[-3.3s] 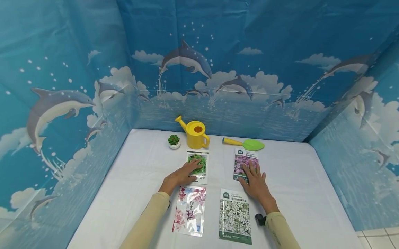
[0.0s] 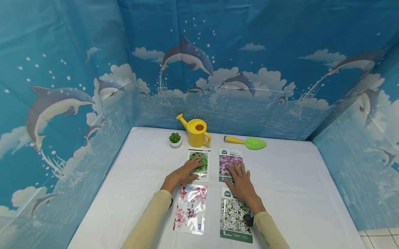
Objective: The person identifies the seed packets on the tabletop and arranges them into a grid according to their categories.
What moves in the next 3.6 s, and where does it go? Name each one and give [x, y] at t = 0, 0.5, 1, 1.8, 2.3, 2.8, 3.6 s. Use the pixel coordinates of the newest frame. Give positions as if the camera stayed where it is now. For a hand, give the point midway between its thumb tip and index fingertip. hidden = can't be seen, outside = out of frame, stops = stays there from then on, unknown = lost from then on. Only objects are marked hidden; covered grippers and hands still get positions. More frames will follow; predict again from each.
right hand: [233, 172] [232, 172] [231, 172] [236, 180] [232, 201] [231, 204] [228, 204]

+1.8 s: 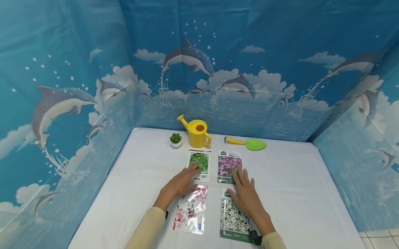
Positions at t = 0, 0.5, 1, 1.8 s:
left hand: [206, 177] [207, 195] [207, 201] unknown
right hand: [236, 181] [232, 202] [231, 204] [228, 204]

